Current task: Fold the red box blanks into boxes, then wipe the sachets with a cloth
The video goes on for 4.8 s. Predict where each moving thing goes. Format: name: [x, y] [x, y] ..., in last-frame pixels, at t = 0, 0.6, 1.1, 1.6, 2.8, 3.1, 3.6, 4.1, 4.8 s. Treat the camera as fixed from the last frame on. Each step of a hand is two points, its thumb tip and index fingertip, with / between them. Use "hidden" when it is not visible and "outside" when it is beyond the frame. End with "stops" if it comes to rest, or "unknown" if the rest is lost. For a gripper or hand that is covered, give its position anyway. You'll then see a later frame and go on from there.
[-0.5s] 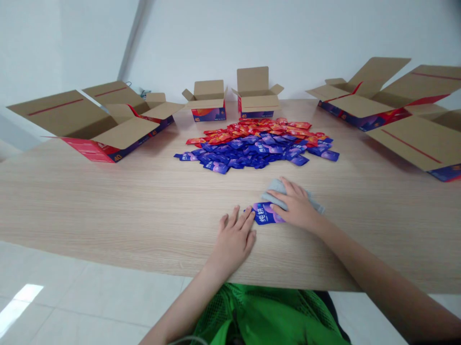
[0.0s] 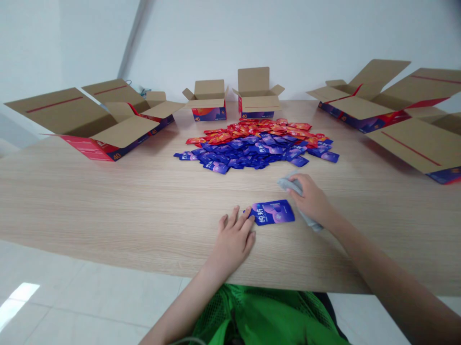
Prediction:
grey cloth: [298, 200] [278, 213] [282, 200] [289, 203] [294, 205] [284, 205] [282, 203] [285, 203] [297, 201]
blue spouted sachet: [272, 213] [278, 201] [262, 208] [261, 210] [266, 209] [259, 214] [258, 214] [260, 213] [266, 207]
right hand: [287, 190]/[284, 180] [263, 216]/[255, 204] [267, 205]/[262, 193] [268, 207]/[263, 195] [273, 205]/[271, 193] [265, 208]/[259, 197] [264, 207]/[258, 195] [266, 206]/[260, 195] [273, 203]/[269, 192]

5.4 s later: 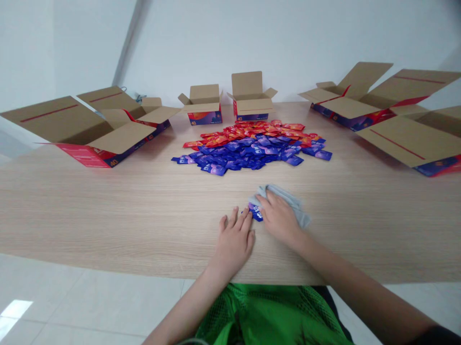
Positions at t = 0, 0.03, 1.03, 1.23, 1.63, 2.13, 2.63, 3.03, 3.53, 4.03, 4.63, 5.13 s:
grey cloth: [284, 200] [278, 202] [275, 204] [295, 201] [279, 201] [283, 202] [283, 201] [276, 201] [281, 195] [285, 202] [278, 207] [266, 204]
blue spouted sachet: [257, 212] [254, 215] [276, 194] [265, 208] [257, 215] [258, 215] [258, 214] [255, 216] [266, 207] [264, 209] [254, 212] [251, 212]
right hand: [263, 207]/[259, 196] [259, 210]/[254, 199] [260, 213]/[252, 200] [274, 204]/[269, 192] [263, 209]/[255, 197] [267, 209]/[259, 196] [267, 209]/[258, 197] [259, 212]/[250, 200] [275, 200]/[269, 188] [285, 211]/[276, 197] [285, 196]/[278, 182] [267, 222]/[258, 203]

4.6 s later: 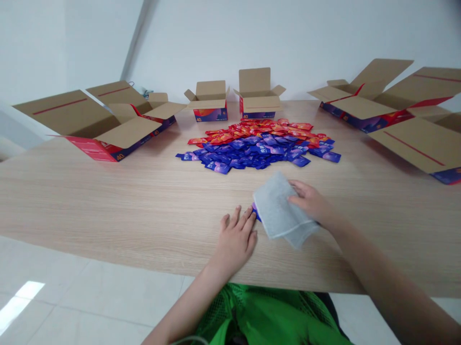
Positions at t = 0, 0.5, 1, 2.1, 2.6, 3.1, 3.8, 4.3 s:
grey cloth: [282, 209] [269, 205] [267, 205] [294, 224] [256, 202] [286, 202] [283, 224] [279, 216]
blue spouted sachet: [256, 212] [254, 212] [251, 213] hidden [281, 206] stops
left hand: [255, 233]/[257, 216] [254, 233]/[257, 216] [255, 229]/[261, 214] [282, 171]/[277, 172] [261, 140]/[259, 146] [238, 114]/[242, 138] [270, 303]/[293, 263] [257, 233]/[266, 231]
right hand: [289, 198]/[282, 183] [269, 223]/[261, 203] [274, 221]/[260, 202] [275, 144]/[270, 141] [274, 199]/[265, 182] [319, 151]/[306, 170] [334, 229]/[313, 203] [312, 229]/[307, 223]

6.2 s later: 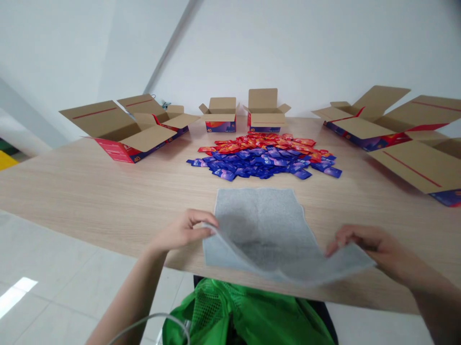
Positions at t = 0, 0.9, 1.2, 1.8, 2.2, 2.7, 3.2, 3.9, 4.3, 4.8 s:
grey cloth: [265, 236] [260, 211] [263, 211] [242, 215] [230, 212] [232, 213] [228, 210] [228, 208] [245, 196] [267, 209]
blue spouted sachet: [278, 214] [278, 214] [278, 214] [278, 214] [278, 214] [278, 214] [278, 214] [278, 214] [278, 214] [278, 204]
left hand: [217, 231]/[217, 235] [227, 214]/[232, 201] [230, 230]/[236, 213] [231, 234]/[233, 212] [198, 209]/[207, 210] [235, 235]/[236, 230] [224, 208]/[221, 198] [222, 205]/[222, 206] [235, 186]/[241, 191] [258, 245]/[261, 227]
right hand: [344, 248]/[343, 247] [291, 213]/[303, 221] [299, 199]/[300, 207] [225, 207]/[227, 208] [231, 240]/[225, 221] [257, 230]/[249, 234] [235, 192]/[234, 191] [229, 226]/[223, 204] [255, 204]/[238, 198] [261, 221]/[256, 204]

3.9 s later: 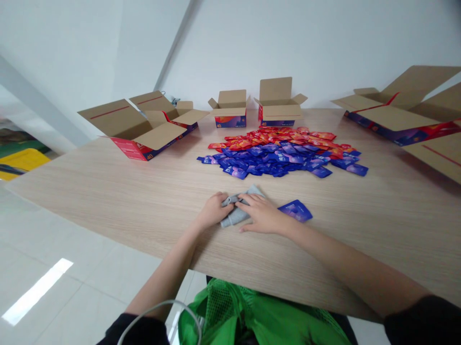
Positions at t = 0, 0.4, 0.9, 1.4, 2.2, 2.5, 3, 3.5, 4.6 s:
grey cloth: [241, 208] [260, 197] [283, 210] [291, 212] [304, 203] [288, 206] [303, 215] [294, 214] [296, 220]
blue spouted sachet: [292, 213] [292, 213] [295, 204] [277, 222] [282, 213] [274, 219] [286, 224] [278, 226] [279, 225]
left hand: [235, 205]/[235, 206] [249, 186]/[255, 191] [274, 248]/[276, 229] [273, 247]/[276, 226] [272, 245]/[272, 220] [273, 244]/[274, 222] [274, 252]/[278, 230] [273, 250]/[274, 226] [274, 250]/[274, 228]
right hand: [242, 227]/[235, 204] [272, 206]/[253, 199] [276, 223]/[271, 204] [281, 220]/[276, 205] [291, 208]/[287, 194] [278, 216]/[268, 205] [303, 221]/[289, 209] [282, 222]/[277, 208] [284, 228]/[275, 211]

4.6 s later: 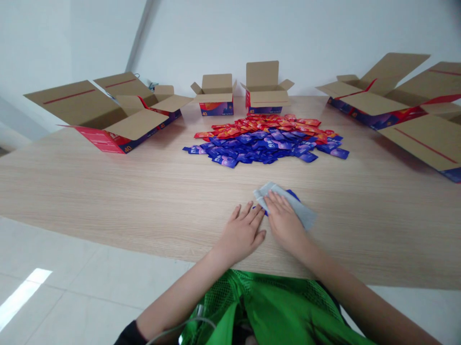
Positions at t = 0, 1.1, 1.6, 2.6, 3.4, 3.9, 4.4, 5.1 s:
grey cloth: [285, 203] [305, 202] [288, 203] [295, 200] [282, 208] [307, 203] [285, 206] [291, 207]
blue spouted sachet: [269, 209] [276, 204] [271, 209] [273, 206] [289, 196] [278, 204] [292, 194] [292, 193]
right hand: [275, 212]/[265, 196] [287, 207]/[280, 193] [280, 213]/[269, 196] [284, 211]/[271, 196] [280, 220]/[264, 202] [291, 216]/[277, 195] [283, 217]/[269, 200] [290, 219]/[272, 203]

